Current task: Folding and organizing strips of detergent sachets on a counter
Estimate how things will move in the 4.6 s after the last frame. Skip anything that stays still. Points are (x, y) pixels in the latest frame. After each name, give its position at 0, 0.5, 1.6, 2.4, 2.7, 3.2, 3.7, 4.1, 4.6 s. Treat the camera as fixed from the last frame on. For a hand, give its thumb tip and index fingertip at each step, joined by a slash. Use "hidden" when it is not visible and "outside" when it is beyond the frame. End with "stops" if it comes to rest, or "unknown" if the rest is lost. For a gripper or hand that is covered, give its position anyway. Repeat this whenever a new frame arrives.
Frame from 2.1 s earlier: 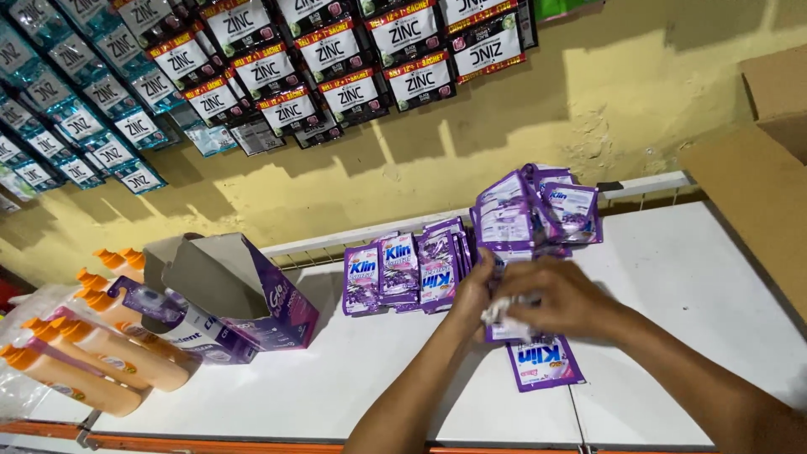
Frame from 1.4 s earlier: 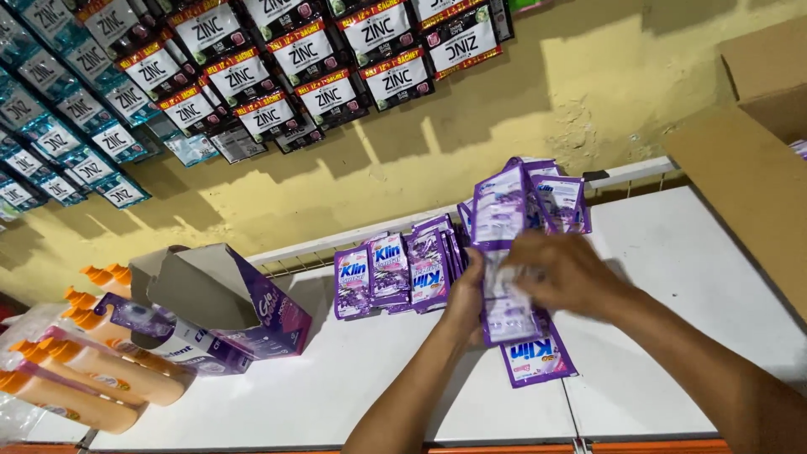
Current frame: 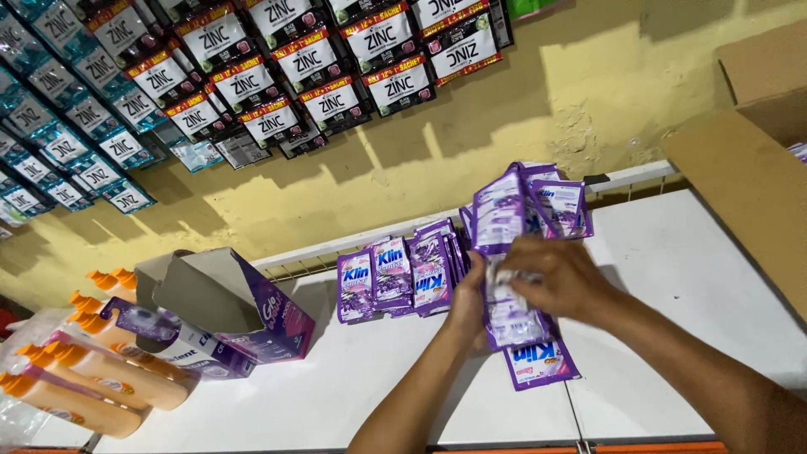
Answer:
long strip of purple detergent sachets: (509, 259) (503, 253) (489, 266) (520, 285) (555, 296) (545, 370) (524, 403) (541, 382) (588, 302)
small white wiping cloth: (507, 282) (503, 295) (513, 274) hidden hidden (606, 349) (596, 405) (616, 387) hidden
left hand: (482, 245)/(515, 260) (475, 236)/(516, 248) (452, 229)/(494, 239) (473, 232)/(546, 252) (543, 289)/(539, 245) (482, 355)/(489, 322) (480, 362)/(492, 349) (467, 386)/(509, 345) (599, 390)/(542, 298)
right hand: (510, 284)/(504, 276) (508, 299)/(495, 291) (525, 281)/(509, 284) (522, 325)/(509, 306) (561, 311)/(571, 294) (557, 356)/(544, 319) (539, 407)/(530, 367) (557, 375)/(562, 353) (576, 316)/(579, 278)

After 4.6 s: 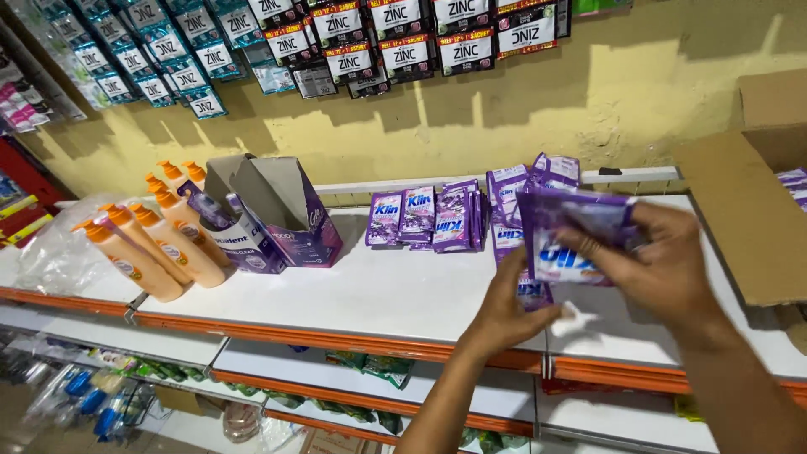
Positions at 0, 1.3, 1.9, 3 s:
long strip of purple detergent sachets: (574, 240) (595, 226) (557, 272) (523, 285)
left hand: (566, 311)/(539, 242) (558, 314)/(563, 299) (516, 238)/(519, 226) (470, 238)/(469, 227)
right hand: (562, 239)/(572, 212) (594, 216)/(606, 192) (556, 272)/(552, 256) (534, 286)/(528, 254)

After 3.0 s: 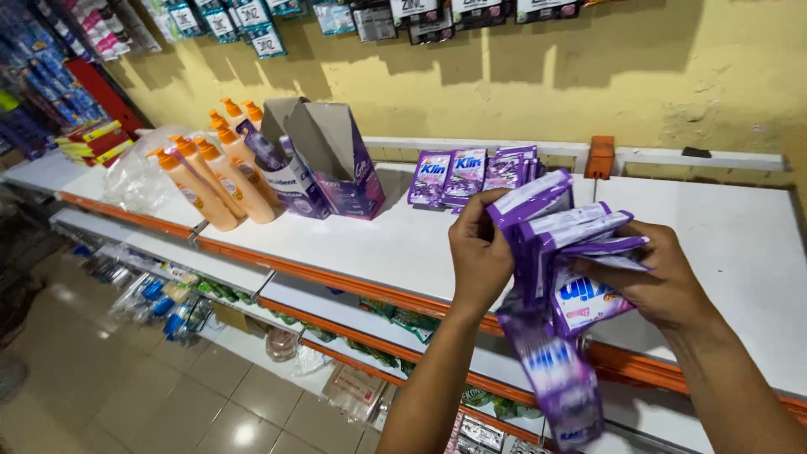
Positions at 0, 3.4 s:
long strip of purple detergent sachets: (561, 265) (325, 337)
left hand: (512, 209)/(513, 197) (226, 305)/(223, 296)

